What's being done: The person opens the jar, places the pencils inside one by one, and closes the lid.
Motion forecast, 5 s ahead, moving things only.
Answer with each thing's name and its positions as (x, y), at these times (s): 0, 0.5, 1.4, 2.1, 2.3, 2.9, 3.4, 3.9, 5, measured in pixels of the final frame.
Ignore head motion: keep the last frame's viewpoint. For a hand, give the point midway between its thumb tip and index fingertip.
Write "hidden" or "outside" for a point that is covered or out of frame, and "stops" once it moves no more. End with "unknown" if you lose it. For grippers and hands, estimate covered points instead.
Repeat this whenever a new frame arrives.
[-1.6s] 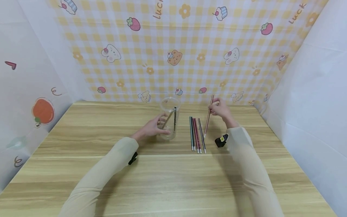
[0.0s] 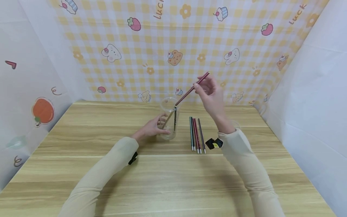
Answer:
red striped pencil: (191, 90) (176, 107) (172, 114) (171, 116) (173, 117) (168, 117) stops
right hand: (195, 81) (179, 96) (177, 100) (175, 101) (174, 102) (189, 97) (199, 116) (200, 123) (200, 125)

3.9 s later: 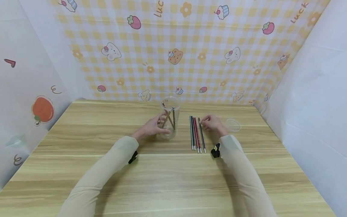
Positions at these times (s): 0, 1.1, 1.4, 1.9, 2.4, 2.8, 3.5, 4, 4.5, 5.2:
dark purple pencil: (202, 135) (204, 135) (208, 133) (212, 125) (210, 113) (208, 103) (206, 83) (193, 87) (177, 105) (173, 114)
right hand: (200, 122) (200, 124) (205, 119) (211, 110) (211, 98) (212, 88) (215, 70) (201, 76) (182, 93) (177, 100)

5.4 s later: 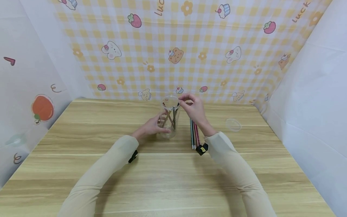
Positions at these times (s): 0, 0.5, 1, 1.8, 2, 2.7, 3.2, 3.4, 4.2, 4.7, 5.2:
red pencil: (198, 134) (198, 134) (198, 134) (198, 134) (198, 134) (204, 138) (207, 132) (209, 128) (211, 92) (205, 80) (185, 89)
right hand: (178, 100) (182, 95) (192, 107) (196, 125) (196, 124) (199, 127) (203, 119) (206, 114) (216, 78) (215, 68) (192, 77)

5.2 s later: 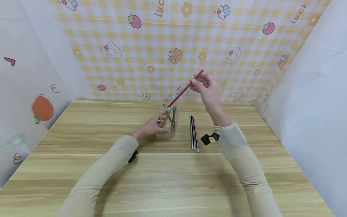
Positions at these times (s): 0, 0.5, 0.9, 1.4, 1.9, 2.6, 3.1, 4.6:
red pencil: (185, 89) (173, 107) (170, 111) (168, 114) stops
red and black striped pencil: (196, 134) (196, 134) (196, 134) (196, 134) (196, 134) (196, 134) (196, 134) (206, 136)
right hand: (192, 78) (177, 91) (172, 94) (168, 98) (167, 99) (186, 91) (194, 116) (199, 128)

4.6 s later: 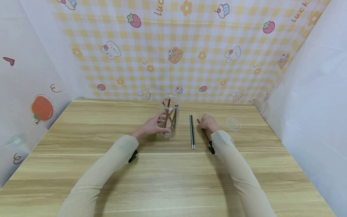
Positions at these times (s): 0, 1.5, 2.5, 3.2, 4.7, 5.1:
red and black striped pencil: (206, 136) (209, 119) (198, 83) (180, 94) (169, 111) (169, 113)
right hand: (199, 127) (202, 107) (207, 71) (180, 78) (168, 92) (167, 96)

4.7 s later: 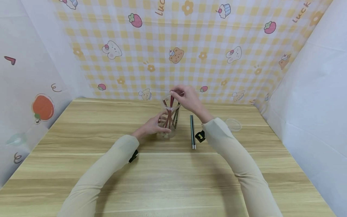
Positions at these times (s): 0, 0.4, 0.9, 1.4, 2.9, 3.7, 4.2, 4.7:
black pencil: (194, 132) (194, 132) (194, 132) (194, 132) (196, 132) (201, 104) (204, 89) (206, 76)
right hand: (169, 92) (168, 96) (180, 86) (191, 110) (193, 127) (200, 97) (204, 80) (207, 68)

